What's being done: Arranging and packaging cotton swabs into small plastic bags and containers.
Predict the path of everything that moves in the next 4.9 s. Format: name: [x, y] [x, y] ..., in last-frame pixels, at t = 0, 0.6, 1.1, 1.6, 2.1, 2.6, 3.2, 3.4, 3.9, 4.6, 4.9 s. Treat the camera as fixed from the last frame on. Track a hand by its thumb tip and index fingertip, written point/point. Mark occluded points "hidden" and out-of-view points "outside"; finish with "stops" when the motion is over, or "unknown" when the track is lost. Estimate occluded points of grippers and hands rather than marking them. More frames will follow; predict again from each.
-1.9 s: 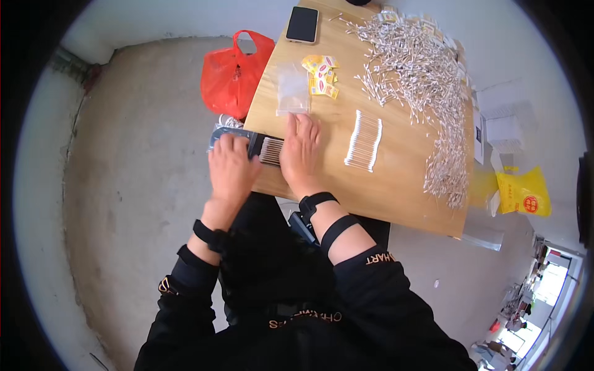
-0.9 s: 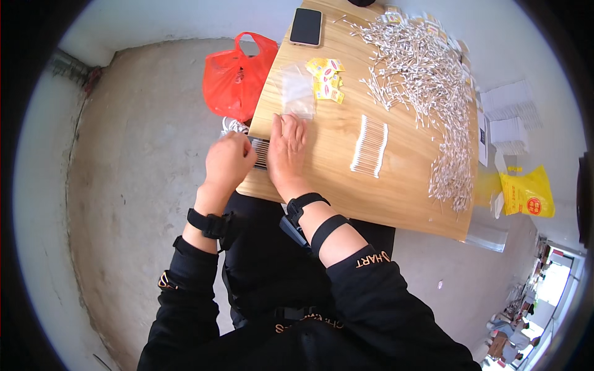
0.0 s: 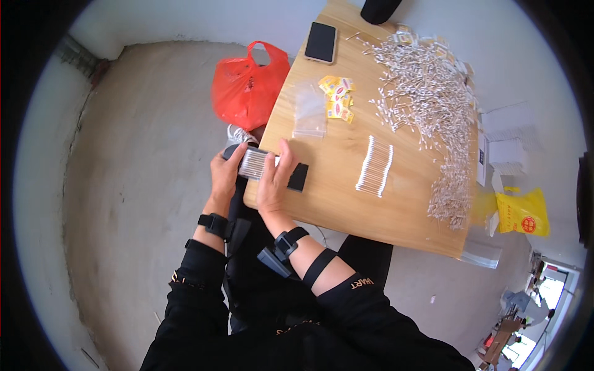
small yellow label: hidden [346, 115] [312, 143] [277, 165] [265, 165] [260, 164] stops
row of cotton swabs: [372, 181] [372, 181] [372, 181] [372, 181] [372, 181] [372, 181] [372, 181] [369, 179] [376, 188] [359, 191] [364, 192]
left hand: [243, 145]/[246, 148] [238, 146]/[241, 149] [244, 143]/[247, 146] [244, 145]/[246, 148] [246, 145]/[247, 147] [238, 145]/[241, 146] [358, 193]/[360, 158] [369, 203]/[367, 165] [370, 208]/[370, 174] [351, 207]/[352, 176] [351, 207]/[351, 173]
right hand: [271, 154]/[283, 139] [345, 119]/[351, 109] [323, 138]/[324, 133] [285, 164]/[282, 159] [269, 159]/[276, 147] [256, 156]/[279, 138] [399, 194]/[409, 187] [397, 194]/[409, 187] [398, 194]/[410, 187] [388, 188]/[402, 182] [383, 182]/[388, 173]

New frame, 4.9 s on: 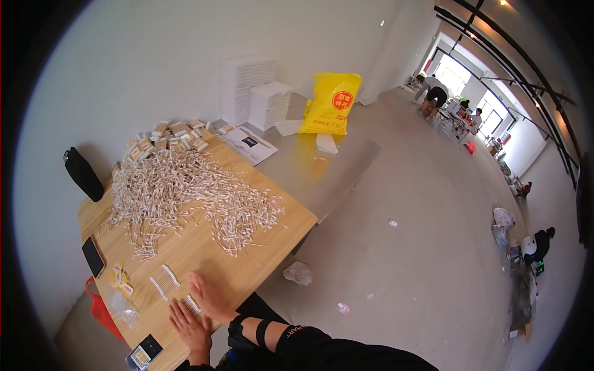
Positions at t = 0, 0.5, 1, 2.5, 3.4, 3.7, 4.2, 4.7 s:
row of cotton swabs: [189, 305] hidden hidden [180, 326] [158, 341] [155, 340] [153, 346] [152, 346]
left hand: [206, 316]/[179, 302] [213, 323]/[179, 303] [209, 324]/[179, 306] [214, 341]/[170, 320] [182, 343]/[150, 330] [185, 345]/[149, 332] [136, 356]/[138, 358] [137, 351]/[141, 351]
right hand: [191, 285]/[190, 273] [182, 295]/[181, 282] [177, 305]/[176, 291] [181, 308]/[175, 304] [150, 323]/[148, 311] [151, 326]/[140, 313] stops

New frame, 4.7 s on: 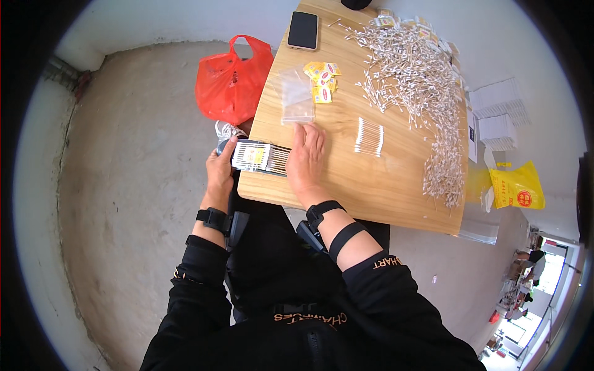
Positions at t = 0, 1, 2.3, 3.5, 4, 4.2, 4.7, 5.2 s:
row of cotton swabs: [369, 138] [369, 138] [369, 138] [367, 138] [357, 163] [358, 174] [345, 178] [342, 180]
left hand: [233, 138]/[234, 141] [269, 171]/[268, 137] [231, 137]/[232, 140] [368, 168]/[367, 131] [363, 186]/[362, 153] [357, 199]/[354, 157] [345, 209]/[336, 163] [344, 212]/[335, 162]
right hand: [297, 142]/[297, 123] [295, 141]/[298, 123] [284, 144]/[291, 127] [388, 170]/[401, 163] [389, 168]/[400, 162] [394, 168]/[402, 162] [376, 165]/[367, 149] [379, 166]/[370, 153]

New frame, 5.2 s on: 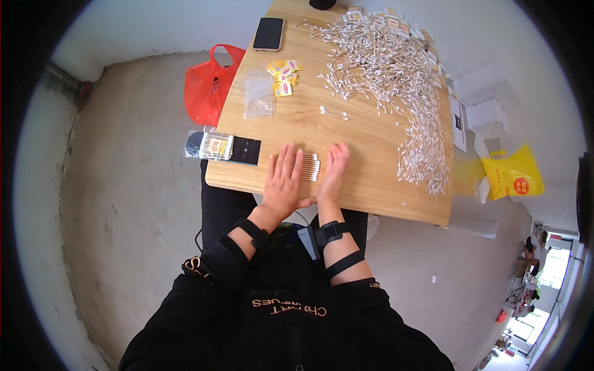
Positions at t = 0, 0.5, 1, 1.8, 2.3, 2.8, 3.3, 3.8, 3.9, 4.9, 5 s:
row of cotton swabs: [304, 167] [295, 165] [259, 154] [247, 152] [246, 152] [240, 152] [232, 151] [234, 150] [228, 149] hidden hidden
small bunch of cotton swabs: [334, 113] [334, 113] [334, 113] [334, 113] [334, 113] [334, 113] [334, 113] [334, 113] [334, 113] [321, 138] [326, 144]
left hand: [313, 201]/[298, 150] [301, 186]/[288, 150] [274, 180]/[253, 138] [245, 166]/[229, 134] [204, 133]/[209, 137] [205, 135]/[210, 137] [204, 132]/[206, 135] [202, 132]/[205, 135] [202, 132]/[205, 135] [322, 155]/[319, 123] [325, 160]/[322, 128]
right hand: [344, 152]/[337, 141] [317, 150]/[314, 138] [279, 135]/[286, 120] [265, 133]/[268, 116] [266, 134]/[266, 116] [259, 131]/[262, 115] [248, 130]/[251, 114] [255, 134]/[262, 123] [244, 133]/[252, 123] [322, 126]/[323, 123] [326, 115]/[332, 110]

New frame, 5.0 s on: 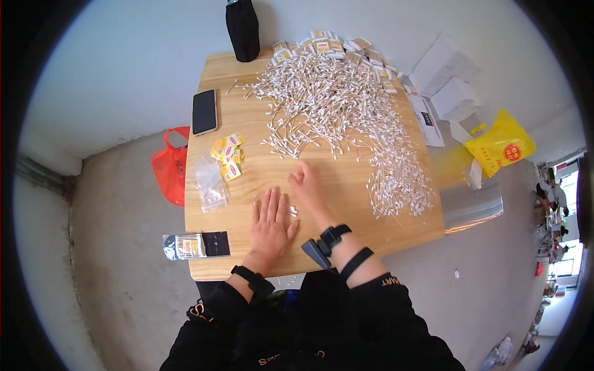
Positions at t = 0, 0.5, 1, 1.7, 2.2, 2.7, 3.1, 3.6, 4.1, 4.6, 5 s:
small bunch of cotton swabs: [289, 211] [286, 222] [287, 220] [288, 220] [287, 220] [285, 221] [285, 222] [279, 224] [287, 228] stops
handful of loose cotton swabs: [287, 147] [277, 180] [284, 206] [280, 210] stops
left hand: [295, 224]/[281, 195] [294, 235]/[281, 206] [294, 233]/[283, 205] [293, 232]/[279, 203] [292, 232]/[276, 203] [292, 231]/[274, 203] [290, 231]/[271, 203] [279, 227]/[258, 201] [299, 245]/[284, 216] [307, 263]/[288, 226] [308, 261]/[286, 221]
right hand: [283, 178]/[288, 169] [291, 183]/[291, 174] [300, 211]/[299, 205] [326, 177]/[325, 178] [327, 184]/[332, 179] [360, 180]/[359, 175] [314, 193]/[315, 186] [356, 173]/[356, 170] [302, 185]/[303, 181] [309, 217]/[310, 212] [306, 215]/[308, 212]

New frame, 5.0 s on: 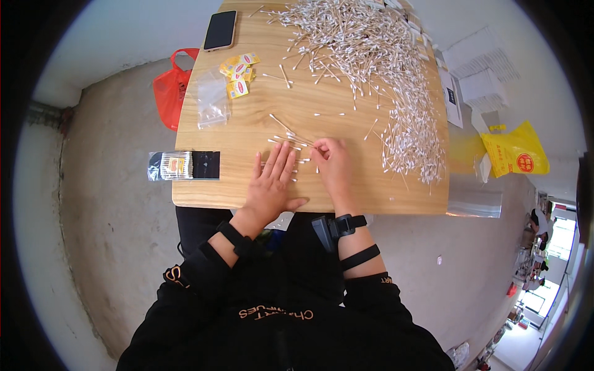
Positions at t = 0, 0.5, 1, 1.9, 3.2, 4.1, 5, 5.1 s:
small bunch of cotton swabs: [288, 162] [281, 171] [286, 169] [294, 167] [282, 159] [276, 159] stops
left hand: [304, 202]/[291, 152] [291, 212]/[269, 159] unknown
right hand: [313, 151]/[316, 149] [366, 154]/[364, 155] [328, 142]/[331, 143] [342, 149]/[332, 138] [327, 151]/[310, 136] [289, 162]/[290, 158] stops

